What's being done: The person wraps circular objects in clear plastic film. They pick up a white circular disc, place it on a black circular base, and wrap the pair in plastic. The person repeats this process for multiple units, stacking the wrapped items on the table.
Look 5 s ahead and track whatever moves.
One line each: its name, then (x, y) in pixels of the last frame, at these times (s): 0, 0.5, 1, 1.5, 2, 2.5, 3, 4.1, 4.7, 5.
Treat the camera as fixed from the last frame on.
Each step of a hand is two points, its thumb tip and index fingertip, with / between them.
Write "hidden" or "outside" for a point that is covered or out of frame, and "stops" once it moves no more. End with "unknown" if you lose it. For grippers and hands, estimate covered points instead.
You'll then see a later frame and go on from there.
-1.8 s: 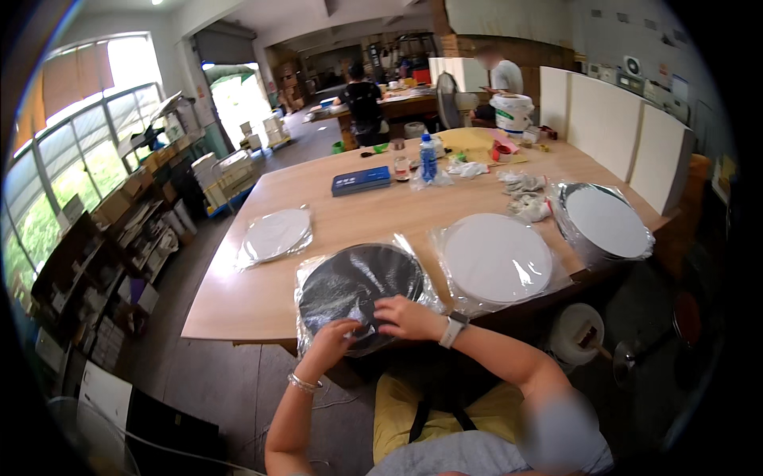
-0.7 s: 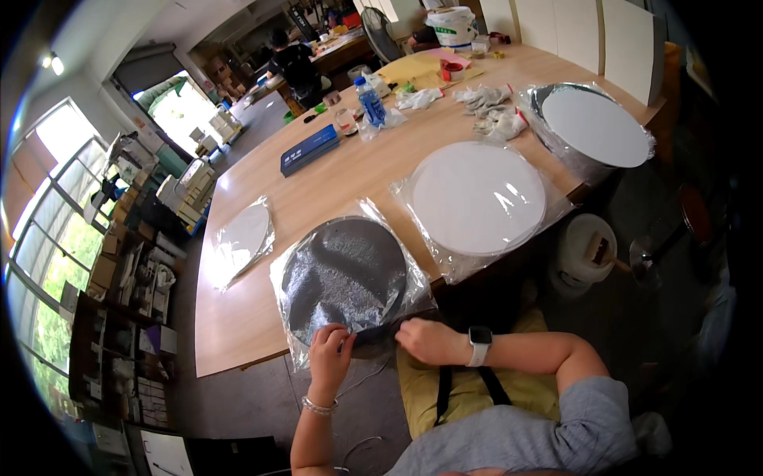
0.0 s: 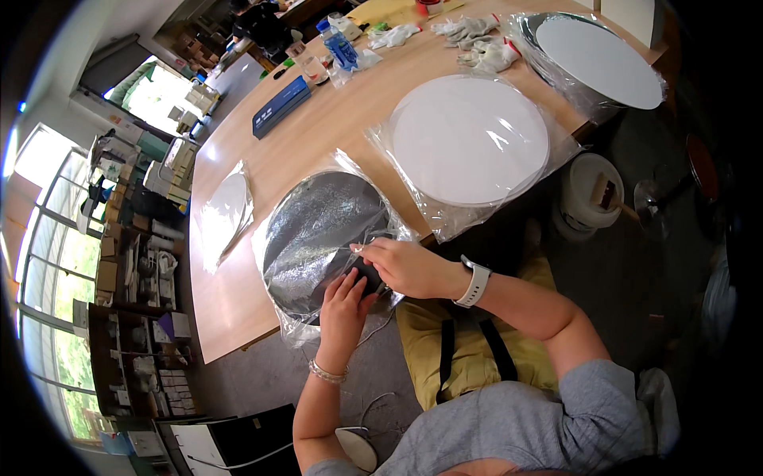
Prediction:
left hand: (372, 295)/(364, 279) (363, 295)/(358, 281) (360, 295)/(358, 279) (359, 296)/(354, 286) (363, 294)/(356, 278) (367, 298)/(353, 284) (357, 290)/(357, 272) (367, 295)/(356, 277) (366, 295)/(358, 273) (356, 291)/(359, 272)
right hand: (379, 268)/(355, 246) (393, 274)/(376, 259) (392, 274)/(376, 259) (396, 278)/(380, 264) (395, 276)/(380, 256) (397, 276)/(384, 259) (404, 294)/(396, 285) (411, 301)/(413, 301) stops

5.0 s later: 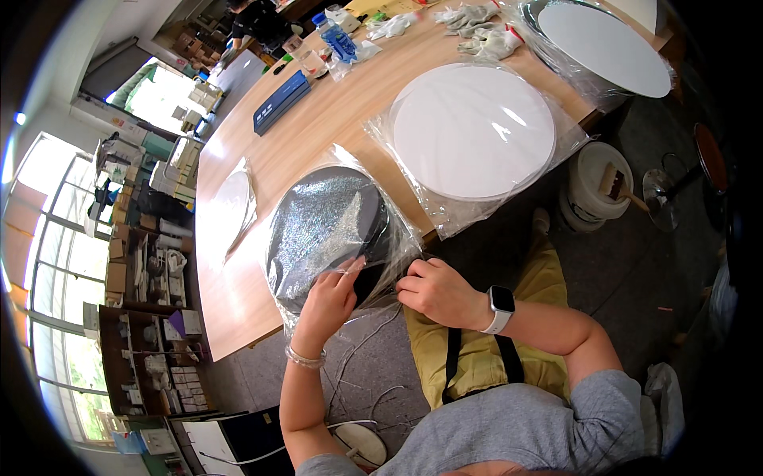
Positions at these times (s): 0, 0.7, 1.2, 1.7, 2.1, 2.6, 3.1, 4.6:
left hand: (359, 289)/(361, 270) (362, 291)/(361, 272) (369, 296)/(359, 273) (366, 295)/(361, 271) (361, 293)/(361, 271) (355, 293)/(361, 274) (362, 297)/(360, 278) (402, 322)/(407, 303)

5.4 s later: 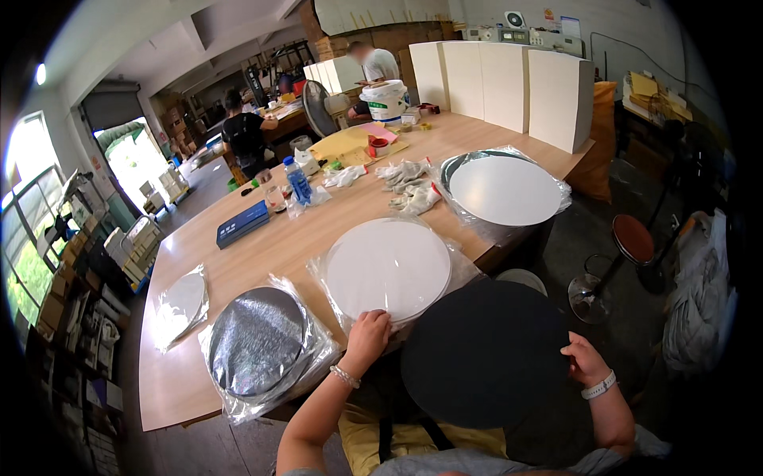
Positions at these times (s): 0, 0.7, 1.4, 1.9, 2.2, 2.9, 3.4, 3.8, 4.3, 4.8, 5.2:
black disc: (486, 353) (450, 333) (426, 321) (387, 271) (388, 274) (392, 270) (395, 275) (392, 278) (392, 274) (384, 279) (384, 279)
white disc: (504, 190) (504, 190) (504, 190) (504, 190) (504, 190) (504, 190) (504, 190) (504, 190) (504, 190) (511, 191) (465, 228)
white disc in clear plastic bag: (387, 269) (377, 263) (371, 256) (381, 270) (383, 273) (391, 268) (396, 272) (392, 276) (392, 272) (382, 276) (382, 276)
left hand: (389, 325)/(388, 312) (380, 348)/(377, 358) (404, 350)/(405, 346) (399, 349)/(408, 352) (398, 354)/(407, 358) (368, 364)/(363, 360) (348, 343)/(346, 347) (357, 346)/(349, 349) (403, 352)/(384, 319) (291, 364)/(286, 354) (291, 406)/(277, 386)
right hand: (563, 350)/(553, 341) (520, 356)/(516, 347) (483, 356)/(493, 354) (427, 311)/(417, 313) (437, 306)/(427, 316) (483, 286)/(483, 283) (467, 268)/(472, 271) (464, 277)/(472, 280) (437, 320)/(433, 290) (549, 213)/(543, 215) (540, 255)/(535, 250)

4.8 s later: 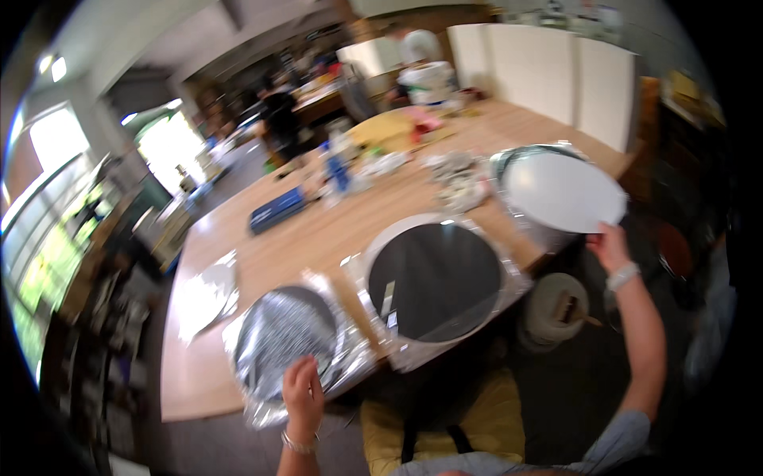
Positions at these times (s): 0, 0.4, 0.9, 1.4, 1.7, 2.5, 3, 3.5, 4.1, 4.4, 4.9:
black disc in clear plastic bag: (285, 343) (285, 342) (285, 344) (284, 333) (282, 335) (284, 337) (294, 336) (283, 349) (276, 355) (266, 360) (277, 358)
white disc: (564, 193) (518, 239) (386, 426) (370, 438) (352, 412) (338, 410) (333, 402) (313, 391) hidden hidden hidden
left hand: (319, 374)/(314, 364) (315, 413)/(302, 392) (294, 404)/(290, 395) (287, 383)/(290, 360) (284, 385)/(284, 357) (302, 413)/(302, 407) (348, 403)/(343, 395) (334, 407)/(341, 403) (322, 416)/(328, 412) (306, 459)/(289, 453) (287, 444)/(288, 448)
right hand: (601, 221)/(595, 222) (596, 275)/(591, 267) (478, 399)/(466, 398) (465, 413)/(454, 413) (439, 400)/(431, 401) (413, 418)/(408, 415) (403, 417)/(401, 411) (321, 400)/(313, 399) (310, 405)/(302, 406) (367, 333)/(334, 317) (350, 317)/(358, 319)

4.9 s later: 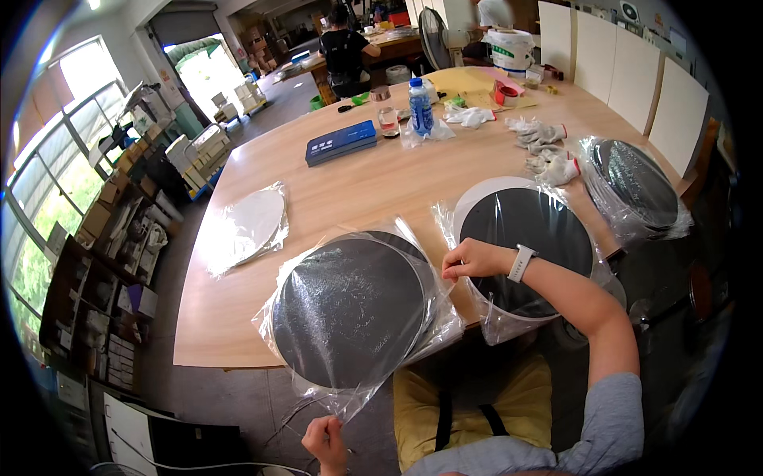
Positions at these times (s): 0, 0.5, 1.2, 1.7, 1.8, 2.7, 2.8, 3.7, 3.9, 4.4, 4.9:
black disc in clear plastic bag: (348, 313) (350, 314) (355, 309) (328, 352) (329, 338) (522, 251) (526, 251) (553, 250) (569, 261) (543, 312) (655, 168)
white disc in clear plastic bag: (525, 240) (525, 240) (525, 240) (525, 240) (525, 240) (525, 240) (525, 240) (507, 189) (536, 254) hidden hidden
left hand: (336, 417)/(335, 421) (334, 397)/(338, 404) (307, 373)/(298, 360) (258, 403)/(245, 386) (255, 406)/(239, 381) (462, 266)/(459, 265) (467, 265)/(466, 262) (465, 275)/(451, 260) (471, 301)/(489, 311) (492, 345)/(480, 310) (603, 157)/(603, 152)
right hand: (444, 276)/(449, 278) (438, 281)/(448, 275) (419, 259)/(416, 259) (416, 359)/(420, 333) (430, 366)/(436, 339) (571, 300)/(562, 299) (570, 303)/(565, 299) (523, 308)/(520, 305) (551, 319)/(551, 316) (590, 341)/(580, 333) (689, 207)/(698, 199)

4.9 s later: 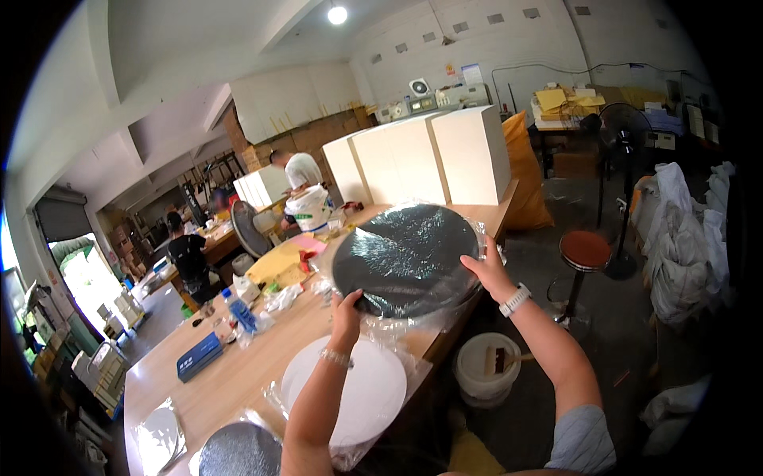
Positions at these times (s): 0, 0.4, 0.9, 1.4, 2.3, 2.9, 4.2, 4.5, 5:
black disc in clear plastic bag: (407, 261) (420, 269) stops
white disc in clear plastic bag: (348, 390) (348, 390) (346, 387) (340, 390) (332, 390) (342, 386) (354, 389) (359, 384) (358, 382)
left hand: (356, 289)/(357, 283) (382, 295)/(368, 294) (374, 423)/(368, 412) (360, 415)/(363, 405) (360, 408)/(360, 397) (369, 415)/(369, 396) (381, 435)/(376, 428) (397, 423)/(396, 413) (387, 418)/(388, 407)
right hand: (464, 255)/(475, 236) (463, 257)/(473, 248) (406, 382)/(399, 378) (384, 409)/(382, 405) (395, 424)/(391, 416) (371, 452)/(376, 447) (417, 415)/(421, 411) (411, 401)/(402, 376) (421, 402)/(413, 375)

